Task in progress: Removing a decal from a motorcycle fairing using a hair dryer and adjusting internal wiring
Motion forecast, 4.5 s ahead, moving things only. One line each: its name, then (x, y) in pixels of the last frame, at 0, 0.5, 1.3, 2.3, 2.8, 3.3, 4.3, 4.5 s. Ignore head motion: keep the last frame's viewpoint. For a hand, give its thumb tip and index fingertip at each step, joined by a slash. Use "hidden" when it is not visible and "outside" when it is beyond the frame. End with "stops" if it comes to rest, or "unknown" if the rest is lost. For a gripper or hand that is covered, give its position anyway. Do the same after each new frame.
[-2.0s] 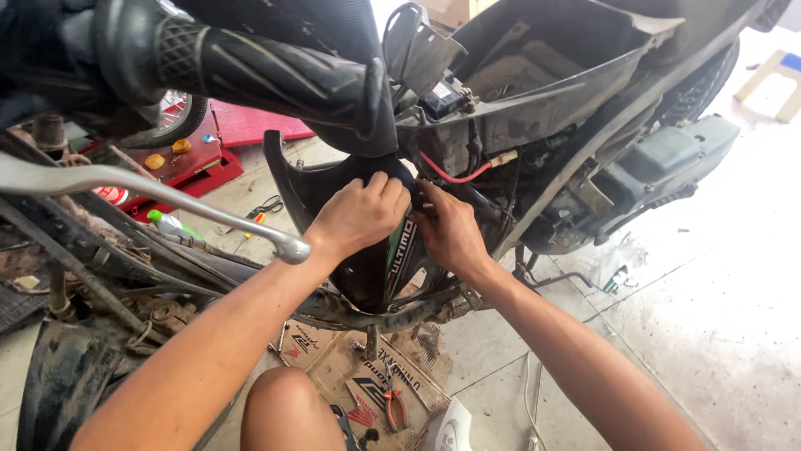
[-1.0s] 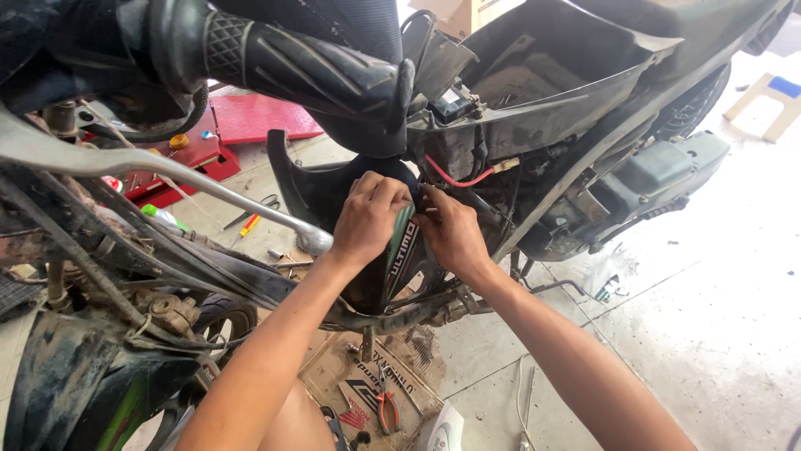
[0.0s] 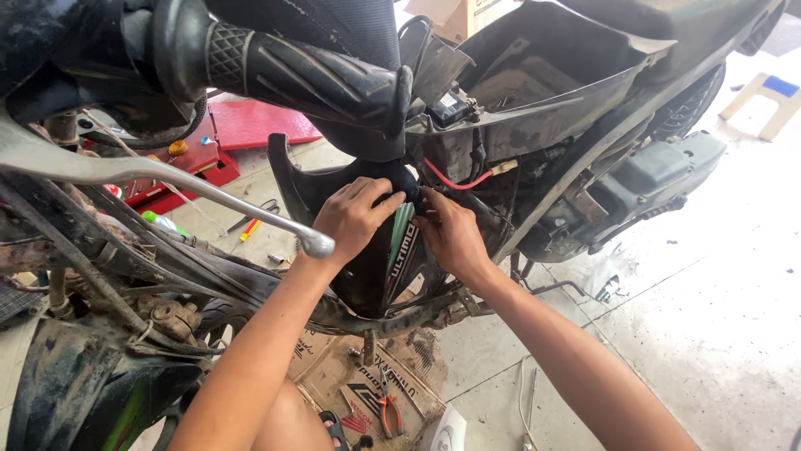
left hand: (389, 200)/(402, 195) (401, 192)/(400, 198) (410, 194)/(409, 190) (393, 196)/(396, 194) (397, 193)/(395, 205) (397, 218)/(395, 214) (400, 207)/(399, 200) (404, 207)/(402, 201)

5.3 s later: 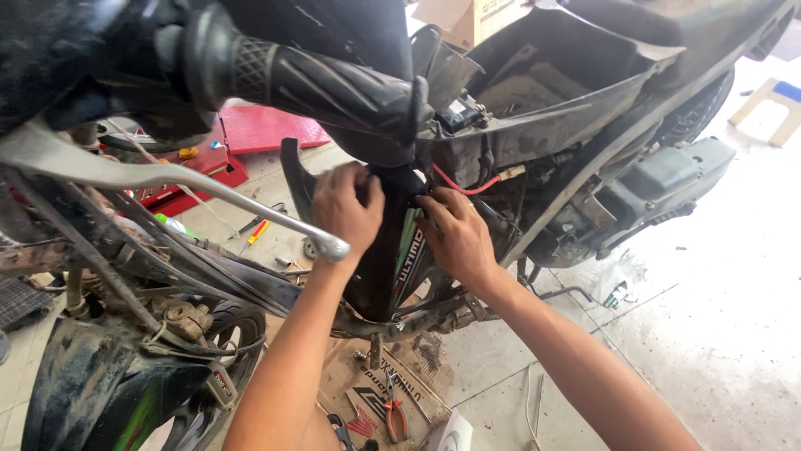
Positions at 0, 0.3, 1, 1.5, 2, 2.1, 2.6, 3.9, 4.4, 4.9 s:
left hand: (378, 181)/(371, 182) (405, 210)/(404, 202) (399, 194)/(401, 199) (373, 187)/(364, 198) (361, 197)/(361, 180) (368, 192)/(358, 170) (377, 197)/(355, 174) (374, 199)/(349, 176) (377, 204)/(351, 176) (377, 210)/(352, 174)
right hand: (418, 219)/(419, 197) (420, 218)/(422, 196) (425, 222)/(422, 194) (420, 219)/(418, 201) (415, 217)/(413, 214) (416, 215)/(415, 212) (403, 220)/(415, 209) (401, 228)/(417, 216) (416, 226)/(419, 220) (411, 225)/(404, 218)

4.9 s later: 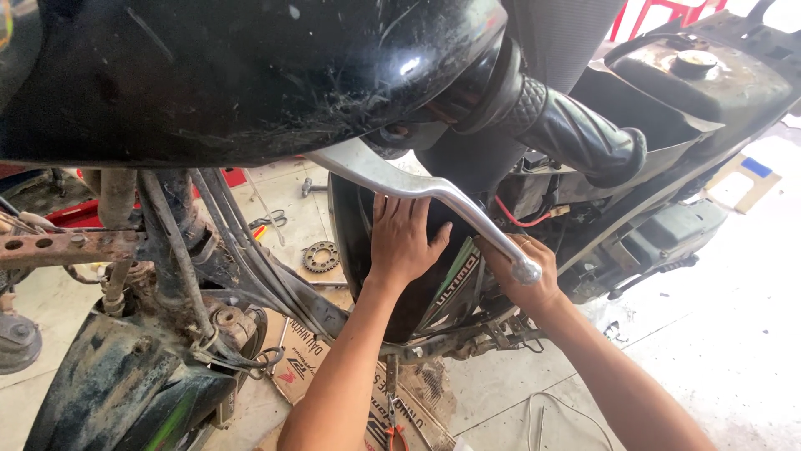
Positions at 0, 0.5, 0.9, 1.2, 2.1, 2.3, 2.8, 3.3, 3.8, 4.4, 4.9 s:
white hair dryer: (462, 446) (462, 446) (462, 446) (462, 446) (505, 318) (502, 309) (511, 294) (509, 297) stops
left hand: (450, 228)/(432, 191) (451, 228)/(432, 194) (448, 225)/(431, 193) (462, 236)/(469, 220) (460, 237)/(458, 231) (465, 238)/(461, 230) (456, 243)/(462, 223) (466, 236)/(462, 230) (467, 231)/(465, 233) (466, 239)/(467, 235) (470, 240)/(480, 230)
right hand: (488, 247)/(481, 239) (481, 231)/(488, 233) (494, 274)/(502, 255) outside (483, 349)/(486, 338) (479, 336)/(482, 319) (479, 318)/(488, 297) (481, 318)/(492, 299) (479, 316)/(489, 296) (476, 311)/(484, 295) (474, 313)/(481, 297)

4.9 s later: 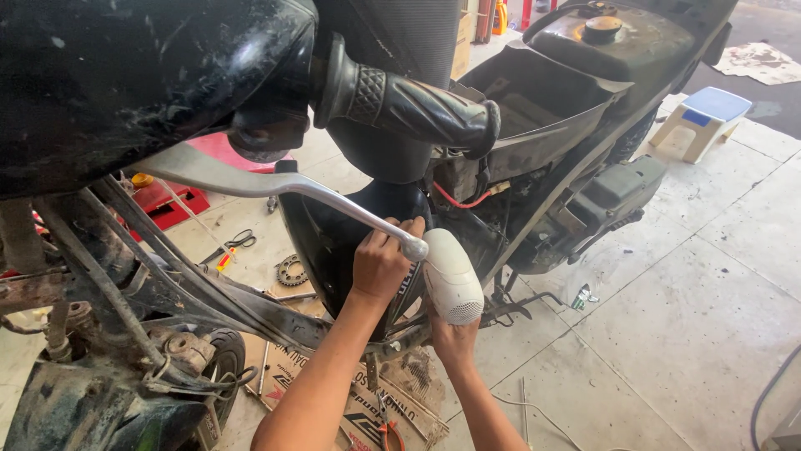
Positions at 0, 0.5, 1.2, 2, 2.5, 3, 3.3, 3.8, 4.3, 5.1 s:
white hair dryer: (452, 277) (456, 276) (470, 275) (467, 274) (474, 275) (486, 272) (486, 271) (494, 270) (496, 271) (488, 262)
right hand: (428, 299)/(433, 282) (436, 305)/(446, 280) (445, 295)/(449, 286) (442, 301)/(443, 283) (444, 296)/(444, 285) (447, 296)/(445, 287) (447, 300)/(448, 282) (448, 293)/(453, 279) (442, 295)/(450, 277) (437, 290)/(436, 282)

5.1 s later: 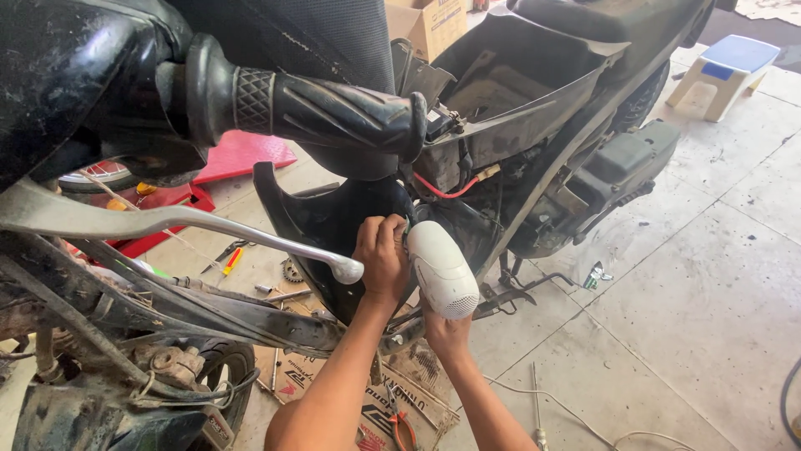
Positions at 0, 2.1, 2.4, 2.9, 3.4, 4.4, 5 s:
white hair dryer: (443, 269) outside outside hidden hidden hidden hidden
left hand: (405, 222)/(404, 223) (403, 225)/(400, 222) (395, 224)/(397, 226) (391, 233)/(398, 228) (393, 240)/(375, 249) (346, 233)/(336, 231) (341, 226)/(334, 219)
right hand: (423, 289)/(422, 281) (475, 447)/(479, 443) (428, 335)/(434, 327) (405, 230)/(398, 219) (407, 255)/(415, 224) (395, 208)/(394, 202) (394, 216)/(393, 214)

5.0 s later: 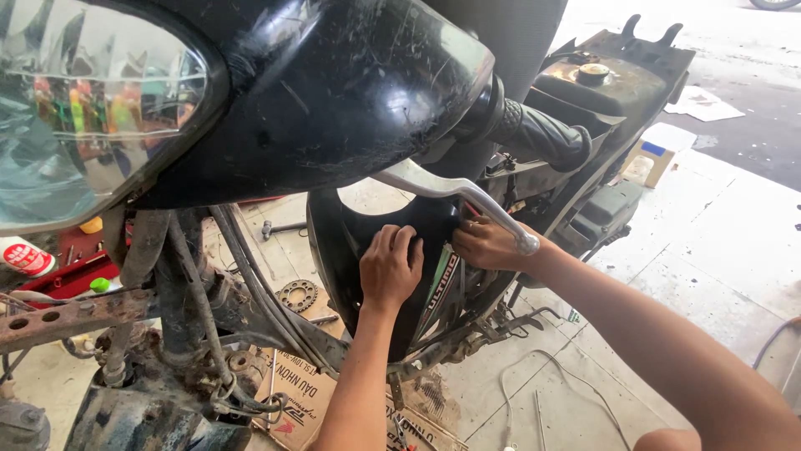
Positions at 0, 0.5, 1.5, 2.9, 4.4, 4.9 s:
left hand: (418, 239)/(412, 232) (434, 230)/(410, 199) stops

